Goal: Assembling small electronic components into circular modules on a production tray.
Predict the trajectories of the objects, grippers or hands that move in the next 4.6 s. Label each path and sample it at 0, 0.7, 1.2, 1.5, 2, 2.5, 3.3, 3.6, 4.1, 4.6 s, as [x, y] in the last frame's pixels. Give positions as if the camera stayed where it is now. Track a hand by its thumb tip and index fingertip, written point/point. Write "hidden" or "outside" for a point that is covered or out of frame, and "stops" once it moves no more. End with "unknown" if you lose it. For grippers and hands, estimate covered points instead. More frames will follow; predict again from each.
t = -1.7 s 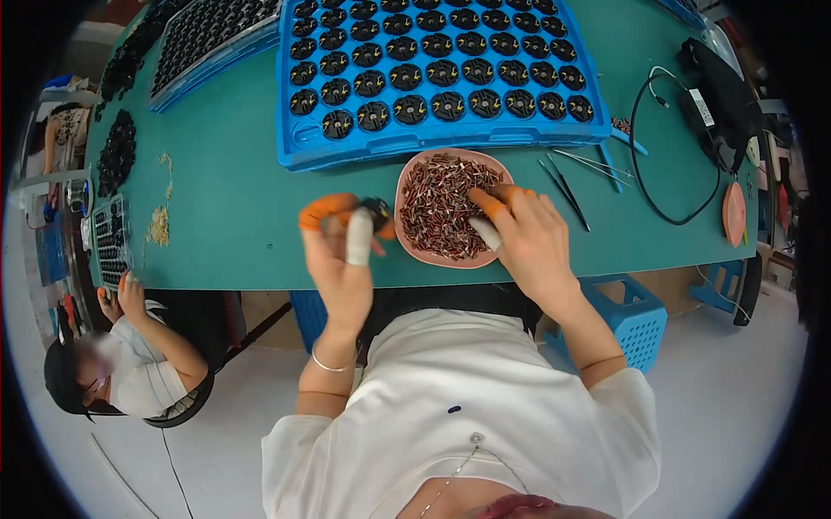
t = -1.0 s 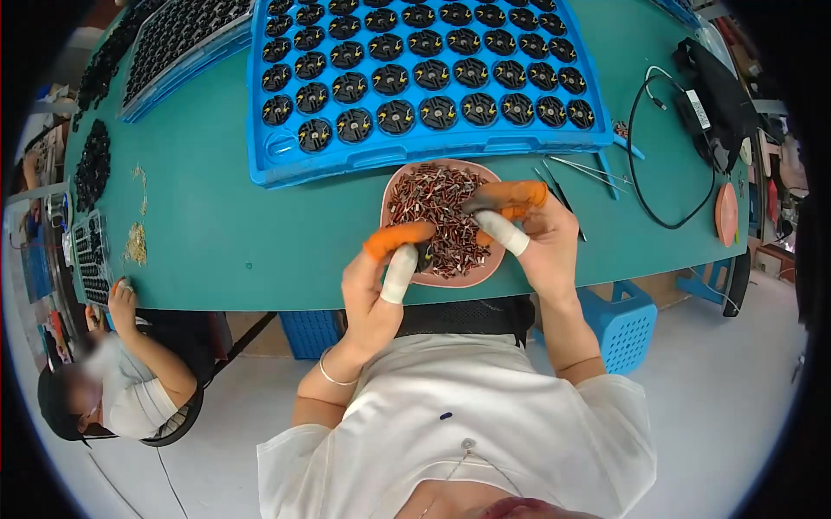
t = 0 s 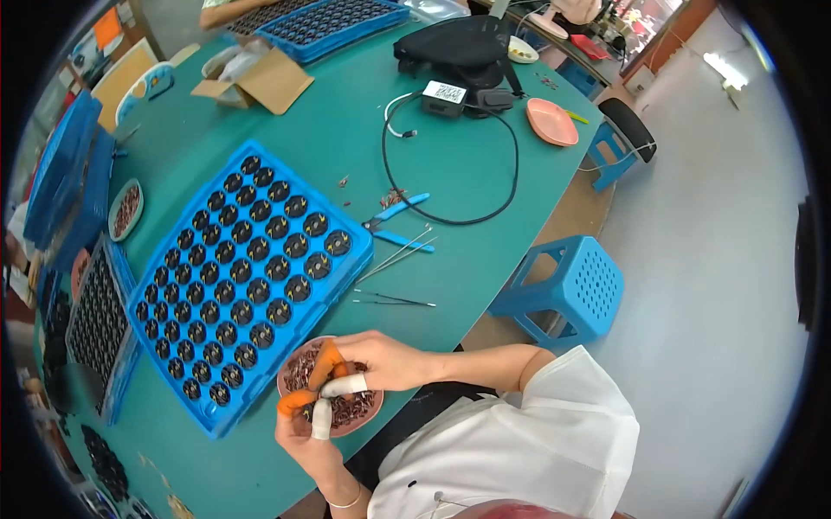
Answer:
black circular module: [310, 410] [474, 439] [555, 434] [600, 425] [627, 413] [622, 399] [627, 401] [634, 399] [676, 380] [688, 370]
small copper coil component: hidden hidden [559, 410] [603, 403] [630, 395] [625, 397] [629, 398] [636, 397] [675, 378] [690, 370]
left hand: [324, 402]/[308, 394] [483, 424]/[472, 420] [559, 418]/[554, 416] [604, 410]/[600, 410] [630, 401]/[627, 401] [627, 402]/[619, 396] [631, 404]/[623, 400] [637, 402]/[630, 397] [679, 383]/[673, 378] [693, 372]/[688, 367]
right hand: [332, 395]/[319, 380] [500, 412]/[487, 402] [565, 409]/[559, 401] [606, 402]/[602, 397] [633, 391]/[633, 387] [629, 393]/[628, 388] [631, 396]/[635, 389] [636, 394]/[642, 389] [675, 377]/[678, 371] [689, 369]/[688, 359]

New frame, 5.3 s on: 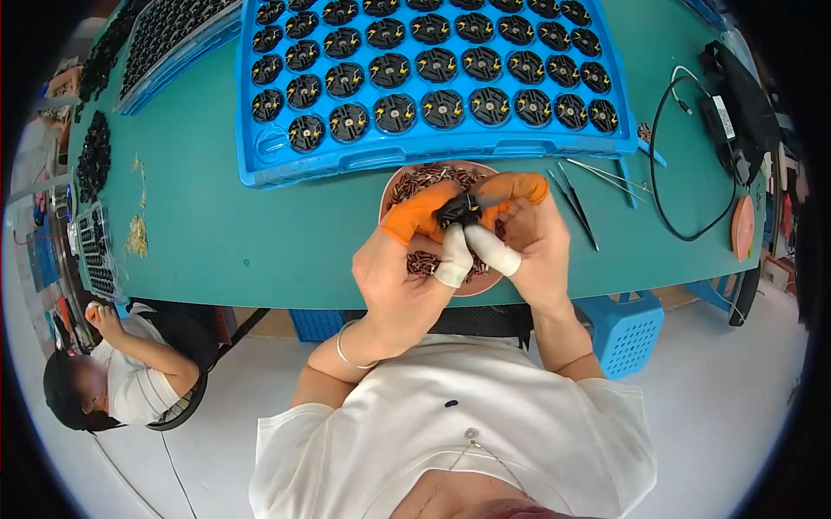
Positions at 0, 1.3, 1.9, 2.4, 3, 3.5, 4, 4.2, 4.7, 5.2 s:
black circular module: [457, 213] [512, 254] [536, 278] [541, 278] [565, 281] [567, 314] [553, 334] [563, 345] [585, 354] [598, 360]
small copper coil component: hidden [523, 265] [539, 278] [551, 288] hidden hidden hidden hidden hidden hidden
small copper coil component: hidden hidden hidden hidden hidden hidden [588, 323] [601, 330] [608, 336] [619, 343]
left hand: [454, 231]/[438, 189] [508, 281]/[499, 235] [531, 297]/[528, 262] [541, 303]/[535, 256] [554, 308]/[549, 269] [570, 326]/[568, 285] [560, 334]/[556, 308] [580, 343]/[581, 326] [601, 351]/[602, 333] [611, 356]/[614, 340]
right hand: [468, 230]/[480, 187] [542, 270]/[538, 233] [543, 293]/[563, 253] [554, 296]/[568, 270] [569, 293]/[601, 251] [577, 328]/[594, 299] [591, 330]/[599, 317] [605, 337]/[610, 322] [608, 345]/[621, 323] [618, 345]/[628, 331]

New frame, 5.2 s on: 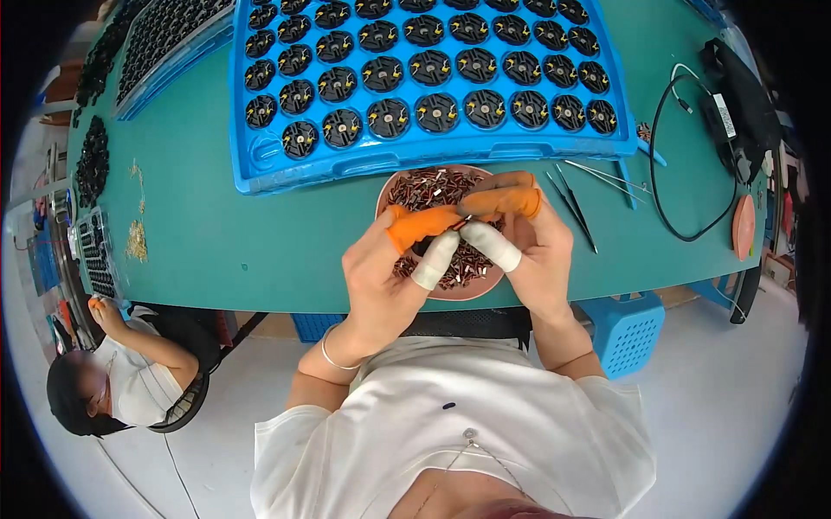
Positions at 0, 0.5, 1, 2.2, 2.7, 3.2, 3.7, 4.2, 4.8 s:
black circular module: [422, 244] [417, 249] [426, 257] [461, 210] [468, 217] [463, 209] [470, 217] [474, 214] [480, 218]
small copper coil component: hidden hidden hidden hidden hidden [462, 199] [467, 206] [474, 202] [479, 207]
small copper coil component: [461, 223] [465, 228] [467, 225] [471, 229] [475, 234] [474, 229] [480, 234] [487, 229] [489, 235]
left hand: [449, 243]/[443, 215] [449, 244]/[444, 226] [457, 246]/[450, 225] [465, 244]/[432, 184] [473, 249]/[443, 189] [463, 236]/[438, 190] [469, 239]/[442, 196] [474, 239]/[449, 193] [478, 238]/[456, 190]
right hand: [470, 233]/[470, 204] [475, 235]/[482, 210] [472, 236]/[480, 210] [483, 231]/[490, 205] [484, 241]/[489, 219] [494, 240]/[497, 214] [487, 240]/[512, 217] [498, 231]/[514, 214] [497, 243]/[509, 216]

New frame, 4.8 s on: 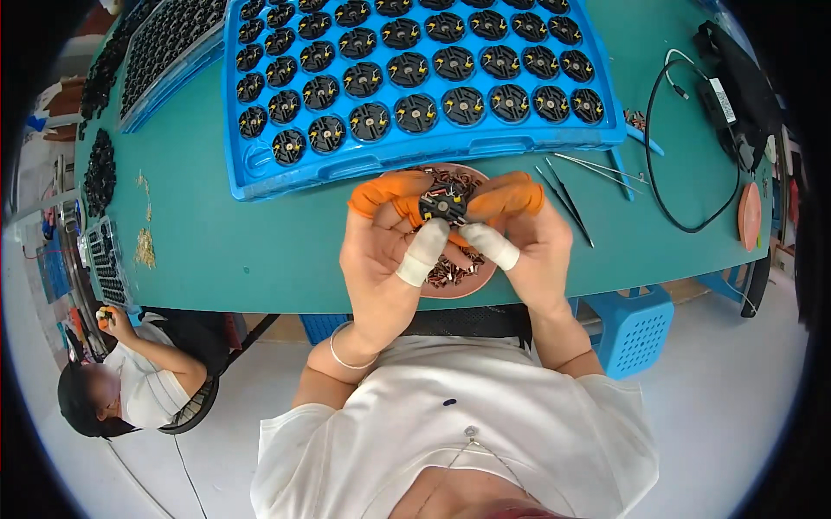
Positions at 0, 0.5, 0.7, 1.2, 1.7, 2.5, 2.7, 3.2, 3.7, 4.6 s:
black circular module: [443, 206] [457, 200] [448, 204] [458, 210] [462, 206] [462, 197] [451, 195] [456, 196] [465, 205] [448, 199]
left hand: [441, 226]/[418, 180] [450, 229]/[435, 172] [447, 231]/[435, 184] [454, 235]/[439, 188] [462, 231]/[445, 186] [455, 229]/[443, 187] [446, 221]/[434, 177] [450, 224]/[436, 171] [462, 240]/[437, 191] [414, 251]/[423, 193]
right hand: [467, 232]/[477, 204] [475, 229]/[487, 197] [470, 238]/[482, 204] [476, 233]/[492, 197] [476, 229]/[493, 191] [468, 222]/[494, 189] [471, 216]/[482, 175] [480, 221]/[489, 173] [474, 227]/[496, 175] [455, 224]/[475, 180]

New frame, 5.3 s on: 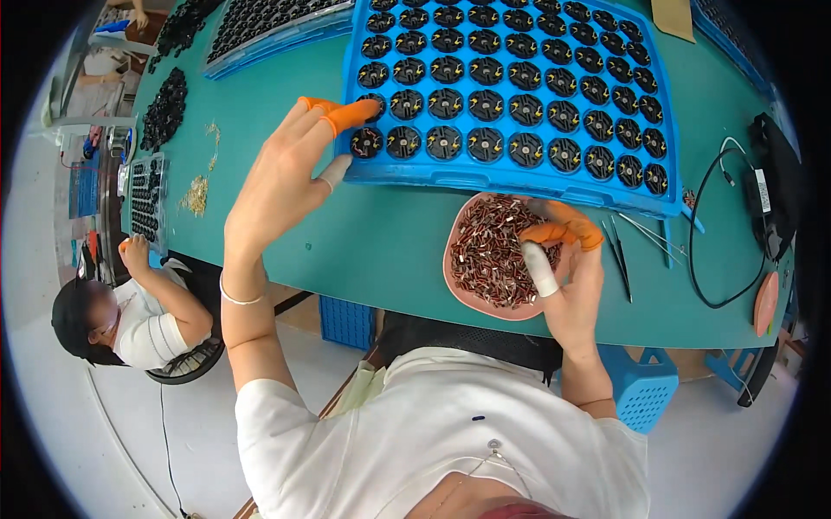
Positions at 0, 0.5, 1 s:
black circular module: [371, 106] [369, 107] [478, 253]
left hand: [342, 157]/[356, 117] [370, 114]/[349, 97] [467, 252]/[477, 233]
right hand: [527, 247]/[548, 211] [524, 266]/[526, 244] [530, 266]/[536, 249]

